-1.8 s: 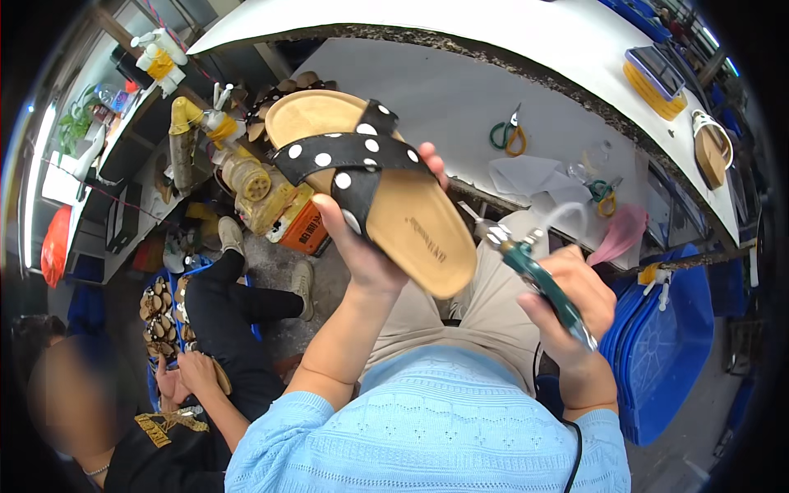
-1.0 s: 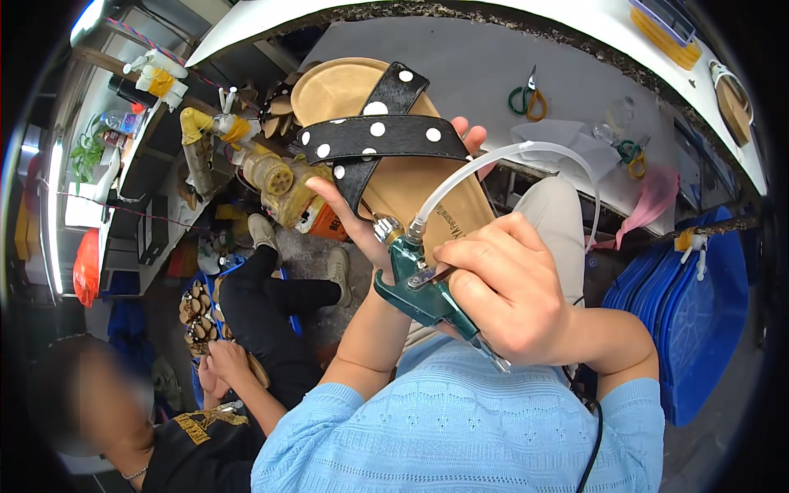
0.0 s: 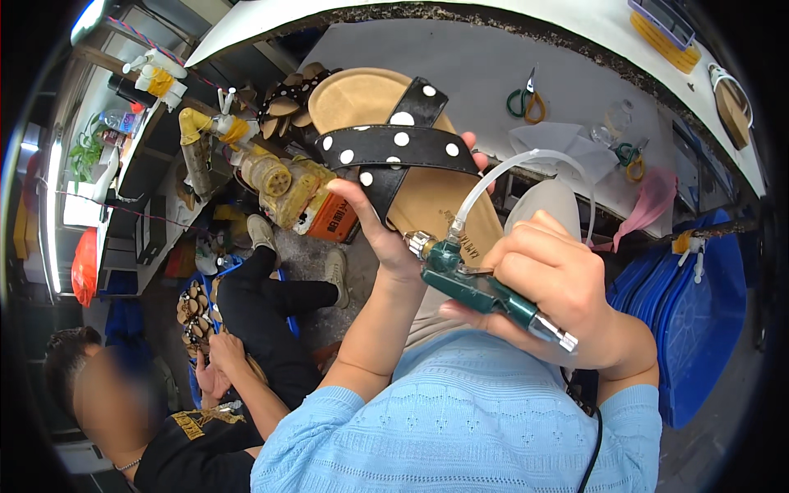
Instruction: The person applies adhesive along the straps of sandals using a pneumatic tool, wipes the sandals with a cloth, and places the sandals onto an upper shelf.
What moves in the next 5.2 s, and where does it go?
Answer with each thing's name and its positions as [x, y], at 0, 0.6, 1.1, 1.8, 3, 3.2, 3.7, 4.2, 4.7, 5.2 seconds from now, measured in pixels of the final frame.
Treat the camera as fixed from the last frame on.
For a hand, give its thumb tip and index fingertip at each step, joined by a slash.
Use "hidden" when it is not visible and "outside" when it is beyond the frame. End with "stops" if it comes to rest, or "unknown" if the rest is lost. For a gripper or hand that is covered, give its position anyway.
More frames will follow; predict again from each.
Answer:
green pneumatic glue gun: [471, 281] [532, 203] [515, 208] [521, 214] [464, 231] [455, 240] [455, 256] [449, 251] [727, 252] [746, 335]
black polka-dot cross-strap sandal: [407, 166] [422, 191] [426, 204] [424, 206] [442, 176] [442, 175] [440, 184] [427, 164] outside outside
left hand: [319, 187]/[442, 128] [328, 165]/[436, 110] [333, 162]/[447, 114] [333, 161]/[444, 117] [354, 152]/[481, 134] [362, 155]/[483, 135] [362, 154]/[470, 133] [354, 157]/[459, 127] outside outside
right hand: [457, 319]/[500, 289] [506, 228]/[552, 226] [502, 226]/[534, 211] [500, 232]/[535, 222] [450, 263]/[495, 234] [466, 261]/[489, 239] [473, 276]/[498, 263] [480, 274]/[493, 254] [708, 336]/[695, 298] unknown

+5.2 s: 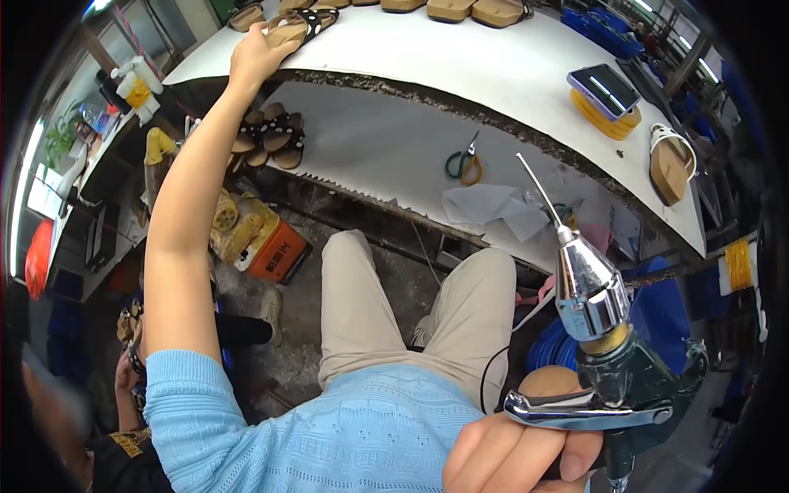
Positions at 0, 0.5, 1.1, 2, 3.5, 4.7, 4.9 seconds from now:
green pneumatic glue gun: [623, 382] [630, 401] [471, 256] [497, 218] [478, 254] [469, 247] [484, 293]
black polka-dot cross-strap sandal: hidden hidden [286, 140] [330, 217] hidden hidden hidden
black polka-dot cross-strap sandal: hidden hidden hidden hidden [343, 151] [380, 250] [360, 241]
left hand: [299, 40]/[265, 26] [265, 63]/[245, 62] [290, 138]/[287, 151] [264, 192]/[280, 183] [328, 164]/[312, 171] [308, 242]/[393, 222] [292, 227]/[377, 200]
right hand: outside outside [455, 301]/[454, 289] [458, 232]/[477, 235] [445, 265]/[455, 253] [420, 262]/[446, 260] [446, 336]/[482, 307]

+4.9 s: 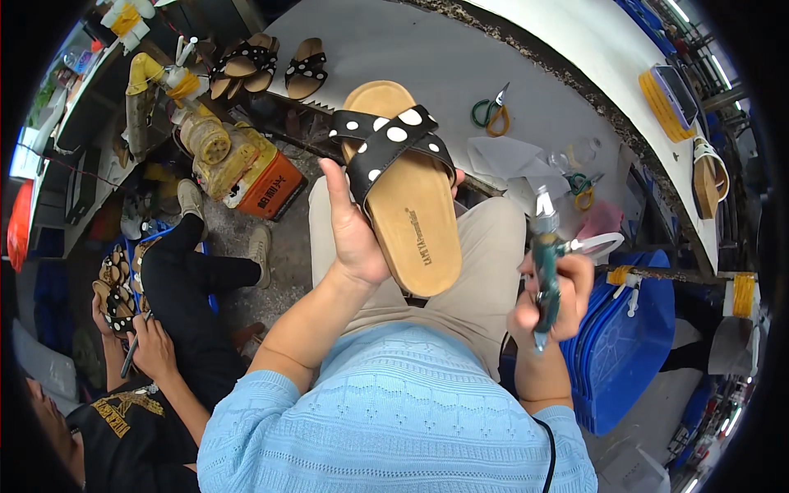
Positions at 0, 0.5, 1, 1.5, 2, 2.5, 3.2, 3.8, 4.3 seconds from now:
green pneumatic glue gun: [546, 269] [485, 255] [484, 262] [488, 274] [505, 275] [459, 289] [404, 307] [418, 325] [421, 325]
black polka-dot cross-strap sandal: [401, 185] [399, 181] [399, 180] [404, 177] [403, 176] [412, 161] [397, 169] stops
left hand: [315, 160]/[424, 138] [319, 171]/[422, 141] [312, 174]/[426, 140] [313, 172]/[425, 133] [311, 170]/[417, 134] [310, 156]/[407, 122] [294, 160]/[427, 120] [292, 165]/[426, 126] [300, 184]/[399, 121]
right hand: [508, 314]/[535, 281] [454, 270]/[493, 264] [456, 275]/[497, 267] [461, 289]/[505, 287] [476, 291]/[514, 286] [436, 315]/[477, 295] [393, 333]/[443, 310] [408, 352]/[458, 332] [455, 342]/[461, 321]

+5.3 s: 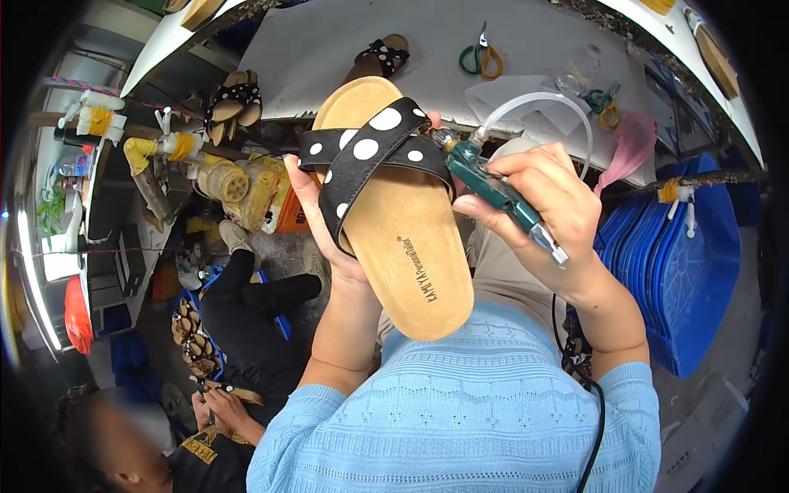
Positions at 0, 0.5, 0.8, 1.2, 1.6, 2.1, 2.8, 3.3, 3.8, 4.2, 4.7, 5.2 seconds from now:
green pneumatic glue gun: [491, 187] [506, 185] [511, 187] [512, 188] [511, 187] [471, 249] [429, 245] [431, 255] [448, 253] [581, 218] [569, 180] [565, 171]
black polka-dot cross-strap sandal: [388, 200] [392, 200] [391, 201] [390, 200] [399, 198] [411, 188] [417, 178] [414, 178] [402, 168] outside outside outside
left hand: [284, 156]/[390, 99] [284, 157]/[399, 97] [285, 162]/[401, 100] [281, 163]/[402, 100] [297, 158]/[411, 109] [317, 137]/[411, 118] [323, 151]/[402, 119] [325, 150]/[417, 121] [315, 159]/[389, 116] outside outside [222, 6]/[187, 7]
right hand: [465, 204]/[495, 182] [476, 197]/[499, 187] [477, 204]/[508, 192] [479, 208]/[504, 191] [486, 210]/[502, 191] [443, 294]/[484, 251] [425, 280]/[457, 249] [435, 285]/[460, 257] [436, 280]/[470, 253] [550, 292]/[573, 235] [576, 218]/[546, 183] [576, 190]/[554, 204]

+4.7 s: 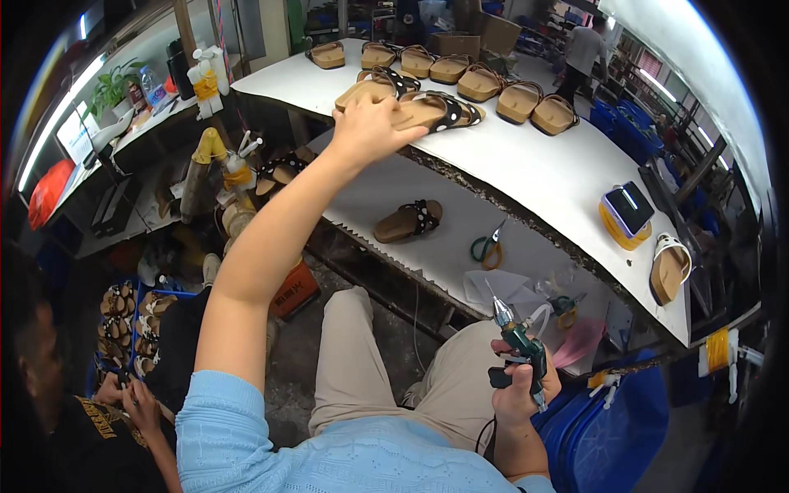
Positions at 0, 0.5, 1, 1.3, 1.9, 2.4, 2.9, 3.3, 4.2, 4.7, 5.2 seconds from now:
green pneumatic glue gun: [520, 349] [519, 345] [525, 343] [568, 360] [597, 402] [619, 440] [470, 385] [468, 382] [464, 399] [482, 388] [418, 401]
black polka-dot cross-strap sandal: [425, 113] [383, 95] [378, 94] [351, 110] stops
black polka-dot cross-strap sandal: [408, 221] [408, 221] [408, 221] [397, 212] [412, 234] [427, 304] [410, 310] [408, 314] [409, 315] [405, 311] [426, 308]
left hand: [419, 127]/[394, 103] [363, 107]/[342, 82] [357, 113]/[330, 93] [399, 221]/[387, 203] [406, 240]/[405, 231] [387, 276]/[449, 282] [351, 301]/[448, 290] [343, 314]/[449, 297] [338, 313]/[446, 290] [336, 310]/[442, 296] [355, 280]/[455, 271]
right hand: [519, 367]/[506, 349] [522, 355]/[505, 364] [525, 353]/[510, 353] [577, 379]/[556, 378] unknown

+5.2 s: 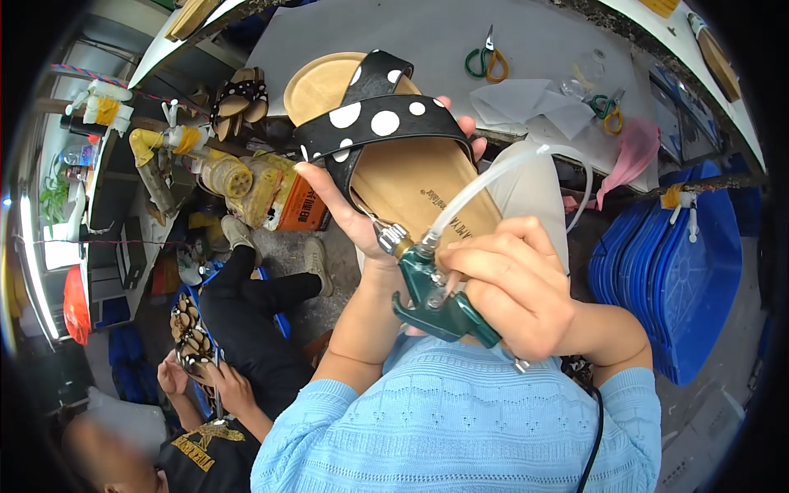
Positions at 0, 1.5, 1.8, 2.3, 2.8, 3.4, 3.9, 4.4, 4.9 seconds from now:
green pneumatic glue gun: [438, 299] [465, 300] [544, 280] [520, 193] [515, 194] [531, 203] [569, 228] [454, 254] [434, 248]
black polka-dot cross-strap sandal: [394, 158] [382, 166] [370, 174] [398, 209] [401, 209] [400, 208] [413, 192] [411, 180] [407, 175]
left hand: [287, 172]/[416, 88] [276, 215]/[396, 94] [273, 158]/[381, 93] [288, 139]/[414, 88] [294, 146]/[420, 96] [289, 154]/[425, 97] [301, 144]/[428, 101] [320, 145]/[436, 113] [323, 152]/[429, 116]
right hand: [467, 311]/[477, 285] [485, 320]/[506, 299] [500, 326]/[552, 288] [492, 219]/[524, 195] [488, 218]/[524, 198] [497, 223]/[529, 205] [522, 291]/[561, 246] [448, 290]/[487, 250] [454, 272]/[472, 241]

